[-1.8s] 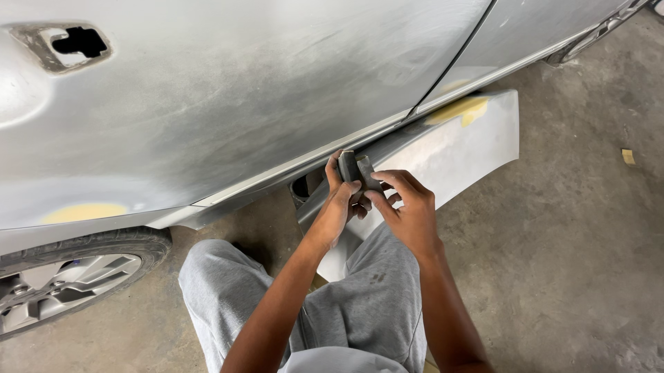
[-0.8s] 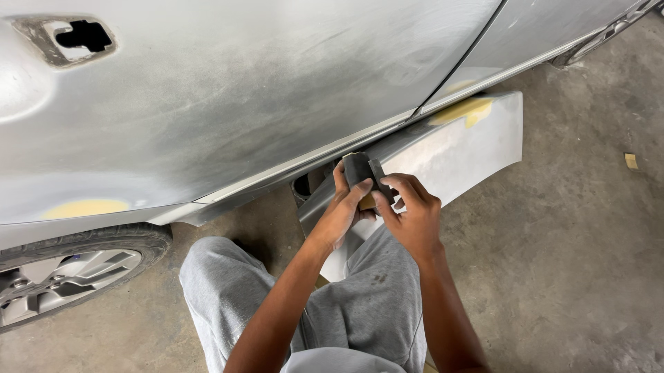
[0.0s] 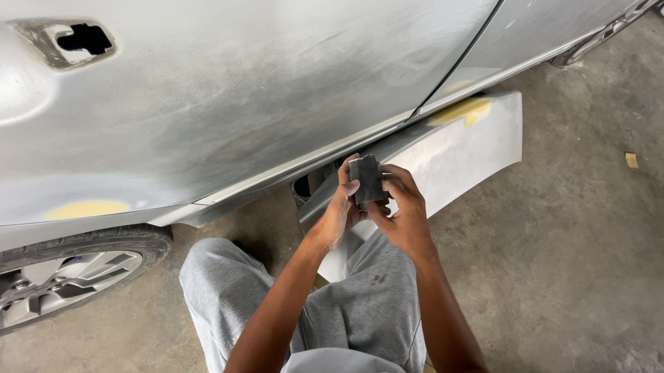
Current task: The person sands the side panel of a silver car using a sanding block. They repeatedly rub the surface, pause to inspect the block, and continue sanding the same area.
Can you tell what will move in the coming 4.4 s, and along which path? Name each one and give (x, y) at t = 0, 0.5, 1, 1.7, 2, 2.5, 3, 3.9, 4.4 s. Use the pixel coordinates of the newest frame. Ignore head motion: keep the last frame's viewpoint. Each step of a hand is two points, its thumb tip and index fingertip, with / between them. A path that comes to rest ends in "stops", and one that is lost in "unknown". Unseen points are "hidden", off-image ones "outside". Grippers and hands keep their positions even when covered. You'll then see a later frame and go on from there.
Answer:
yellow and brown sanding block: hidden hidden hidden hidden hidden (360, 167) (353, 170) (361, 174) (370, 211)
left hand: (354, 181)/(357, 155) (357, 177)/(368, 156) (357, 175)/(361, 158) (357, 174)/(356, 154) (362, 177)/(356, 153) (375, 193)/(367, 166) (377, 198)/(360, 158) (374, 198)/(367, 171) (366, 199)/(351, 167)
right hand: (367, 203)/(374, 185) (365, 198)/(385, 165) (371, 209)/(372, 179) (375, 205)/(385, 173) (400, 189)/(404, 167) (375, 195)/(386, 173) (387, 191)/(395, 165) (376, 198)/(382, 180) (382, 199)/(387, 181)

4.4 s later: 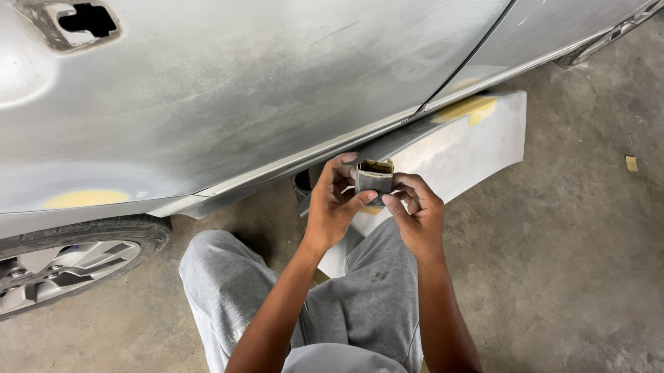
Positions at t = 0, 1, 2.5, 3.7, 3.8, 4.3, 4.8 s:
dark grey sandpaper sheet: (373, 181) (321, 218) (319, 218) outside (433, 364) (359, 273) (363, 202)
yellow and brown sanding block: (372, 208) hidden outside outside outside hidden hidden
left hand: (370, 197)/(356, 164) (322, 221)/(317, 210) (323, 229)/(319, 219) outside (435, 367)/(436, 351) (360, 273)/(356, 261) (362, 206)/(358, 192)
right hand: (386, 197)/(392, 179) (460, 221)/(457, 223) outside outside outside (351, 370)/(366, 370) (413, 300)/(428, 296)

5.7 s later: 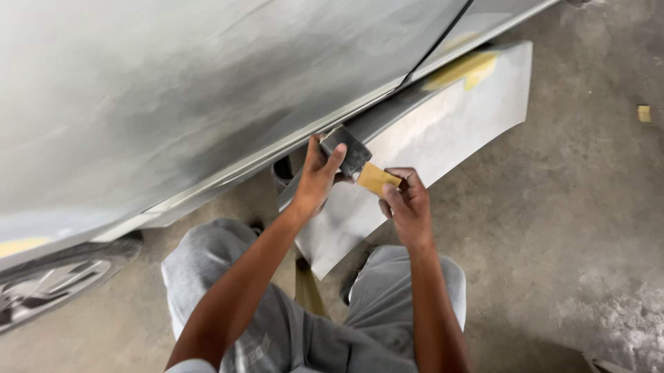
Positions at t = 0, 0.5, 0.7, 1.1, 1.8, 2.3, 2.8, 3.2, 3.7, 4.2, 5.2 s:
dark grey sandpaper sheet: (347, 150) (365, 152) (364, 157) (366, 155) (374, 176) (374, 178) (381, 187) (392, 180) (387, 177) (389, 182) (375, 179)
yellow and brown sanding block: (377, 180) (392, 180) (394, 181) (387, 173) hidden hidden hidden hidden hidden hidden hidden
left hand: (342, 145)/(335, 135) (364, 152)/(357, 149) (364, 158)/(358, 155) (375, 165)/(361, 148) (376, 187)/(374, 149) (373, 184)/(369, 160) (366, 189)/(370, 162) (385, 201)/(372, 178) (381, 195)/(370, 166) (379, 188)/(378, 161) (373, 188)/(368, 173)
right hand: (388, 183)/(388, 175) (400, 184)/(402, 175) (403, 183)/(403, 175) (393, 181)/(392, 159) (376, 199)/(390, 160) (371, 204)/(385, 163) (360, 215)/(394, 158) (371, 198)/(406, 157) (380, 197)/(409, 154) (369, 201)/(410, 163) (390, 184)/(387, 180)

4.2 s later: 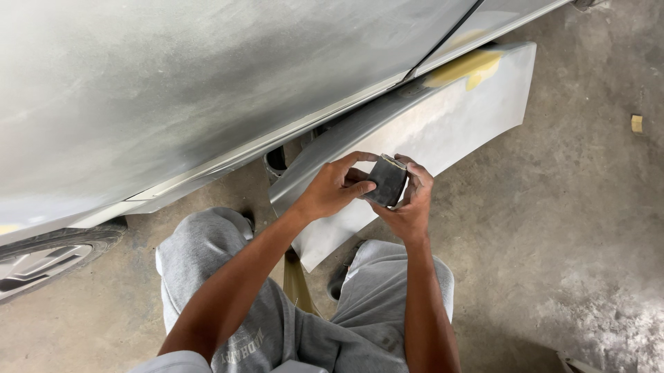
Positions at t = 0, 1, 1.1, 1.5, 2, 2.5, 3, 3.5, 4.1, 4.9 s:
dark grey sandpaper sheet: (386, 181) (371, 177) (374, 178) (376, 175) (362, 173) (355, 173) (341, 157) (352, 158) (353, 157) (358, 162)
left hand: (374, 187)/(376, 158) (368, 186)/(364, 170) (370, 185)/(367, 169) (368, 180)/(368, 158) (361, 181)/(364, 158) (357, 180)/(355, 156) (331, 154)/(324, 146) (342, 160)/(344, 153) (344, 161)/(348, 154) (350, 172)/(352, 158)
right hand: (364, 199)/(409, 163) (386, 182)/(383, 178) (389, 183)/(387, 181) (388, 177)/(385, 176) (374, 180)/(376, 179) (378, 182)/(373, 180) (347, 185)/(360, 179) (362, 181)/(373, 165) (359, 183)/(368, 165) (372, 181)/(372, 169)

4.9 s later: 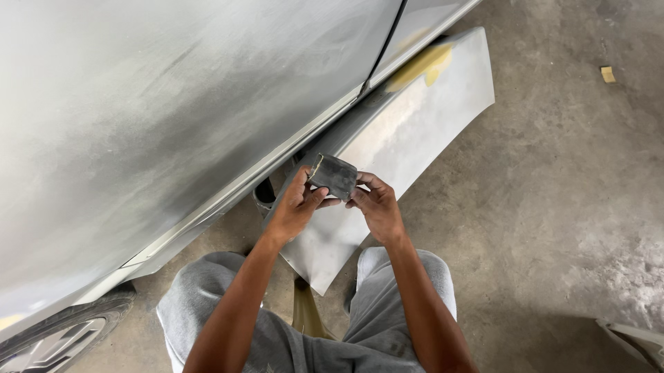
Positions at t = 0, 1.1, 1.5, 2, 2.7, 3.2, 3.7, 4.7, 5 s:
dark grey sandpaper sheet: (333, 177) (342, 183) (343, 193) (343, 190) (353, 204) (355, 201) (349, 209) (358, 199) (364, 194)
yellow and brown sanding block: hidden hidden hidden hidden (341, 202) (341, 198) (336, 206) (327, 188) (325, 185)
left hand: (326, 189)/(326, 175) (327, 210)/(318, 174) (322, 195)/(316, 169) (328, 187)/(325, 178) (327, 188)/(336, 195) (323, 188)/(335, 182) (330, 213)/(328, 190) (325, 191)/(320, 173) (324, 188)/(318, 177)
right hand: (352, 191)/(348, 180) (350, 190)/(357, 173) (352, 196)/(358, 177) (358, 185)/(360, 176) (340, 204)/(349, 177) (340, 212)/(368, 173) (334, 215)/(340, 190) (380, 197)/(386, 178) (388, 193)/(401, 178)

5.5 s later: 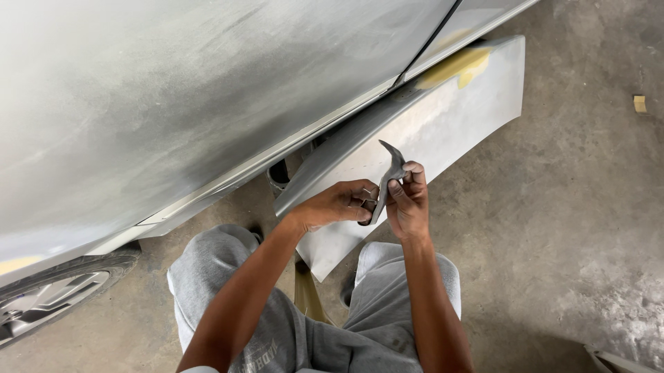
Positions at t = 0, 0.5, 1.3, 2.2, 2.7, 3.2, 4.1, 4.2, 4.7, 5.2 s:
dark grey sandpaper sheet: (388, 181) (390, 177) (391, 178) (375, 178) (350, 182) (350, 179) (349, 182) (349, 184) (352, 186) (359, 185)
yellow and brown sanding block: (367, 207) (375, 202) (374, 204) (357, 192) hidden hidden hidden hidden hidden hidden
left hand: (368, 218)/(379, 201) (377, 225)/(385, 194) (385, 224)/(386, 189) (380, 199)/(368, 184) (365, 188)/(349, 165) (350, 175)/(346, 156) (336, 164)/(344, 167) (335, 166)/(344, 167) (345, 170)/(352, 163) (359, 176)/(357, 163)
right hand: (392, 181)/(402, 167) (392, 177)/(402, 164) (396, 176)/(407, 163) (379, 181)/(394, 167) (372, 177)/(369, 172) (352, 184)/(363, 177) (357, 188)/(366, 179) (357, 187)/(359, 179) (355, 190)/(356, 178) (367, 188)/(363, 177)

